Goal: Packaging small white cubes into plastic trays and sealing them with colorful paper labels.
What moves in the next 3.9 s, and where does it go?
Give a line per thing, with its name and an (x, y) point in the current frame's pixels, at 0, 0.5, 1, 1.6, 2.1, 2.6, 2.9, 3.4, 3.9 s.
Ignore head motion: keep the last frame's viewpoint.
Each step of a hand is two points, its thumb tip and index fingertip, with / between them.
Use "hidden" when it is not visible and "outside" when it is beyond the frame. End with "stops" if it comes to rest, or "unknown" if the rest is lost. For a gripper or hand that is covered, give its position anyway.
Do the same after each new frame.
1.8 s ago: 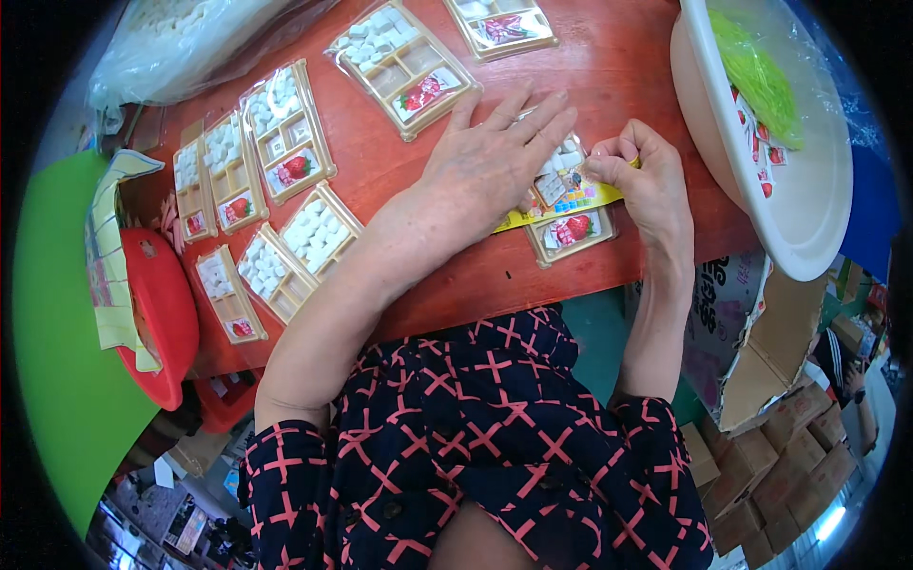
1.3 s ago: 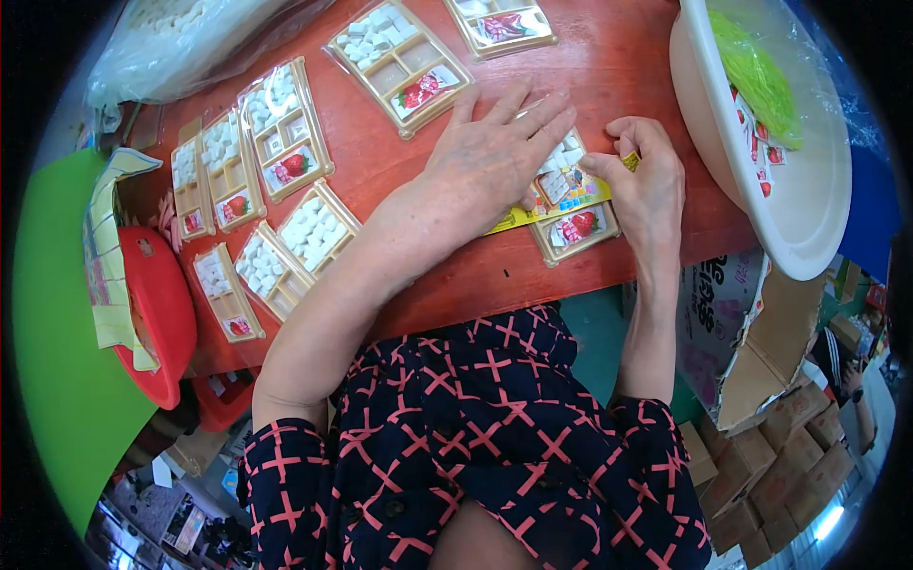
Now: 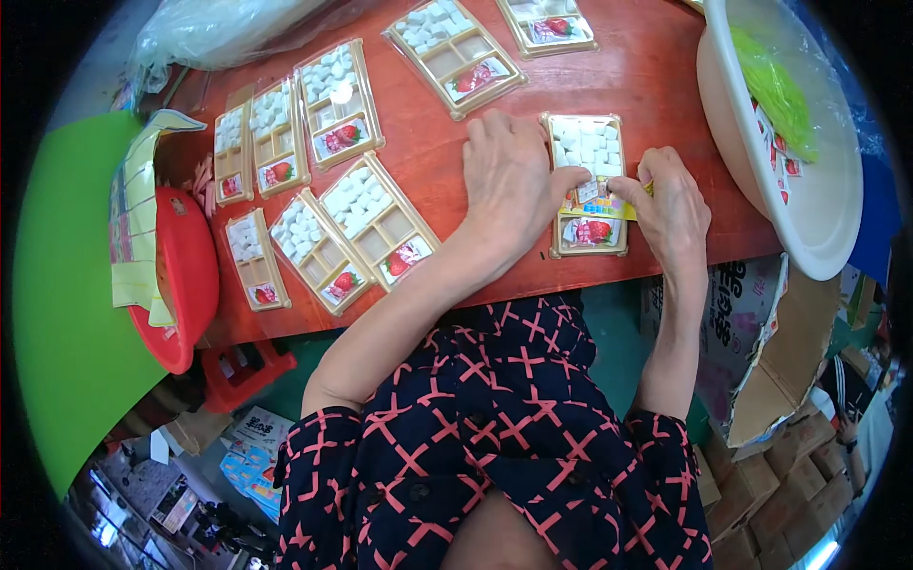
plastic tray of white cubes: (586, 184) (586, 185) (580, 180) (559, 222) (510, 196) (506, 177) (506, 178) (532, 171) (582, 167)
yellow paper label: (592, 199) (590, 199) (586, 193) (580, 247) (545, 221) (538, 200) (531, 208) (542, 197) (549, 213)
left hand: (569, 176)/(533, 137) (574, 157)/(533, 128) (573, 183)/(545, 130) (544, 253)/(558, 208) (508, 231)/(509, 178) (515, 201)/(505, 154) (513, 201)/(510, 161) (523, 197)/(527, 174) (521, 208)/(530, 181)
right hand: (620, 181)/(656, 188) (614, 184)/(649, 190) (613, 178)/(649, 186) (604, 251)/(662, 201) (549, 203)/(646, 144) (554, 164)/(575, 154) (547, 185)/(554, 157) (559, 189)/(554, 177) (593, 176)/(585, 150)

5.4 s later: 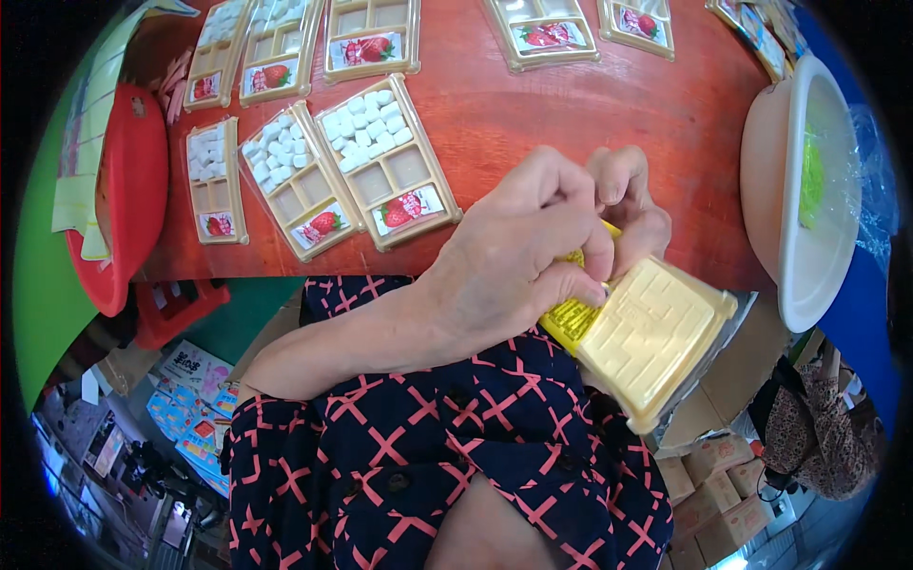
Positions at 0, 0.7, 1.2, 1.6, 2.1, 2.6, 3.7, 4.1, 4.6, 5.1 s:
plastic tray of white cubes: (628, 325) (574, 131) (578, 133) (572, 160) (588, 155) (591, 183) (592, 194) (588, 201) (589, 191) (598, 180)
yellow paper label: (573, 306) (567, 145) (570, 153) (567, 184) (598, 166) (591, 194) (596, 201) (591, 207) (597, 202) (604, 196)
left hand: (590, 268)/(590, 261) (576, 147)/(581, 126) (576, 156)/(583, 137) (584, 124)/(585, 90) (588, 125)/(582, 79) (582, 200)/(620, 147) (575, 213)/(624, 131) (537, 196)/(611, 147) (539, 191)/(628, 139) (557, 181)/(598, 102)
right hand: (628, 290)/(610, 270) (598, 140)/(600, 125) (640, 118)/(620, 106) (645, 105)/(631, 90) (587, 168)/(656, 126) (609, 208)/(651, 169) (576, 246)/(655, 200) (600, 265)/(647, 194) (572, 259)/(637, 178) (568, 243)/(670, 185)

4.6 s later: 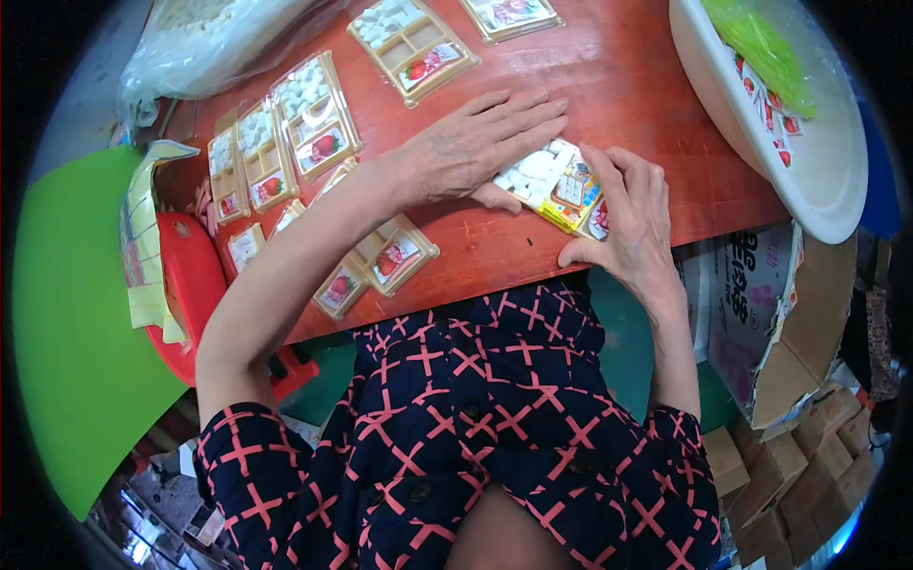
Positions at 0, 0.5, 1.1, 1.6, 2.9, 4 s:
plastic tray of white cubes: (559, 185) (562, 171) (558, 82) outside outside outside
yellow paper label: (572, 192) (575, 184) (571, 108) outside outside outside
yellow backing sheet of labels: (150, 245) (150, 245) (150, 245) (150, 245) (108, 288) (113, 285)
pink paper label: hidden hidden hidden (104, 324) (58, 358) (54, 357)
pink paper label: hidden hidden hidden (98, 307) (50, 346) (47, 347)
left hand: (511, 204)/(561, 120) (516, 188)/(502, 103) (493, 176)/(479, 99) (185, 279)/(154, 274) (63, 388)/(54, 411) (41, 353)/(45, 344)
right hand: (564, 256)/(587, 152) (548, 241)/(616, 143) (569, 120)/(618, 56) outside unknown

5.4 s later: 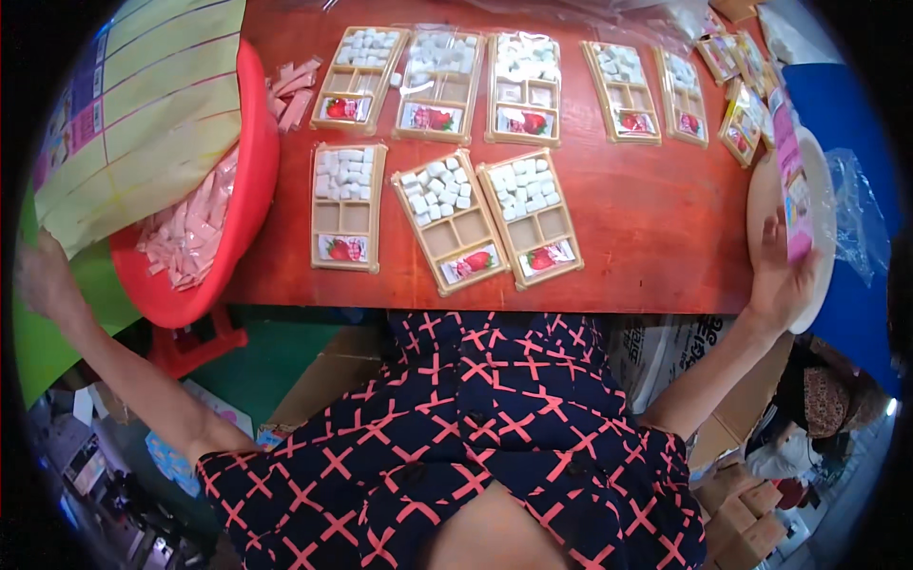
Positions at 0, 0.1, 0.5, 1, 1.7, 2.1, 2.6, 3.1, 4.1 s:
plastic tray of white cubes: (531, 215) (531, 215) (527, 213) (602, 233) (617, 229) (615, 221) (615, 221) (615, 221) (616, 287)
yellow backing sheet of labels: (140, 114) (141, 112) (151, 90) stops
pink paper label: (792, 185) (766, 207) (720, 220) (729, 271) (710, 268) (633, 312) (603, 247) (598, 230) (592, 295)
right hand: (816, 250)/(803, 209) (806, 274)/(792, 226) (781, 283)/(763, 247) (783, 336)/(769, 288) (772, 333)/(757, 291) (718, 349)/(702, 341) (661, 266)/(648, 267) (638, 232)/(665, 251) (619, 300)/(633, 327)

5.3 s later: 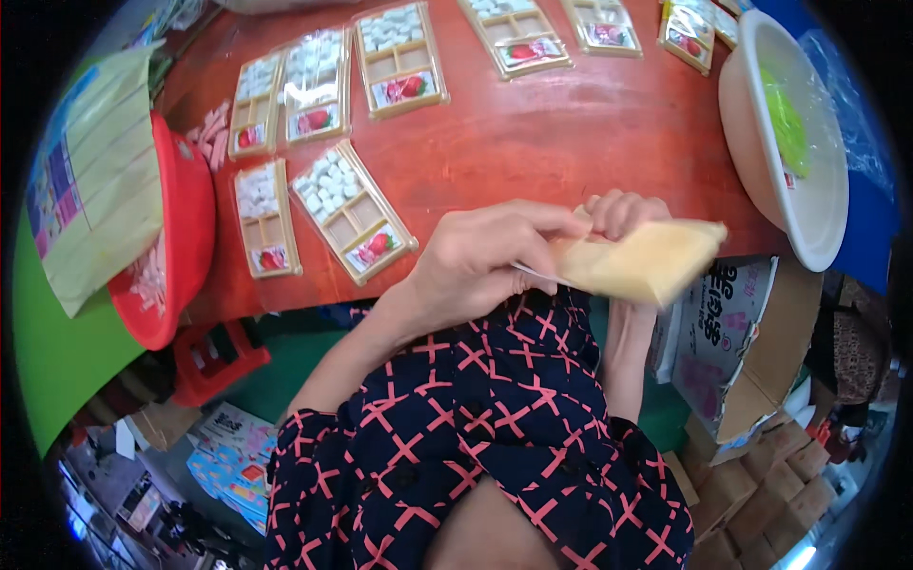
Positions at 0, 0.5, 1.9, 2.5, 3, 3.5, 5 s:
plastic tray of white cubes: (628, 259) (618, 310) (640, 47) hidden hidden hidden hidden
yellow backing sheet of labels: (94, 178) (94, 178) (94, 178) (66, 241) (102, 175) (92, 188) hidden
pink paper label: (549, 271) (570, 304) (639, 69) hidden hidden hidden hidden
pink paper label: hidden hidden hidden (33, 263) (66, 203) (61, 221) hidden
left hand: (552, 264)/(537, 261) (574, 274)/(569, 250) (553, 181)/(526, 110) (113, 270)/(101, 265) (59, 248)/(46, 274) (61, 259)/(43, 284) unknown
right hand: (643, 236)/(629, 229) (630, 278)/(620, 270) (653, 39)/(666, 9) outside outside (120, 99)/(121, 89) unknown

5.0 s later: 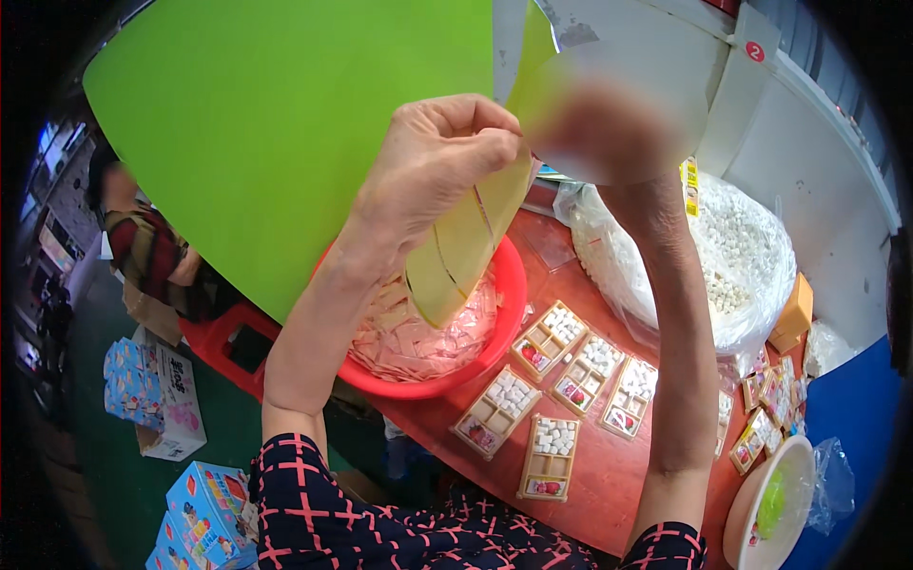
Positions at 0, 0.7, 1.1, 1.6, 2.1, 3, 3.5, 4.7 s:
yellow backing sheet of labels: (471, 214) (488, 221) (487, 224) (491, 224) (485, 221) (488, 230) (494, 236) (485, 240)
pink paper label: hidden (544, 168) (550, 165) (561, 177) (535, 182) (545, 198) (547, 209) (544, 212)
left hand: (520, 143)/(520, 150) (526, 163)/(532, 160) (524, 160)/(530, 165) (538, 171)/(538, 176) (517, 168)/(525, 167) (522, 187)/(522, 179) (532, 190)/(527, 187) (526, 188)/(531, 185)
right hand: (549, 140)/(552, 135) (558, 159)/(556, 148) (559, 161)/(548, 114) (567, 170)/(568, 111) (556, 167)/(545, 126) (555, 183)/(564, 134) (555, 191)/(572, 146) (551, 192)/(557, 159)

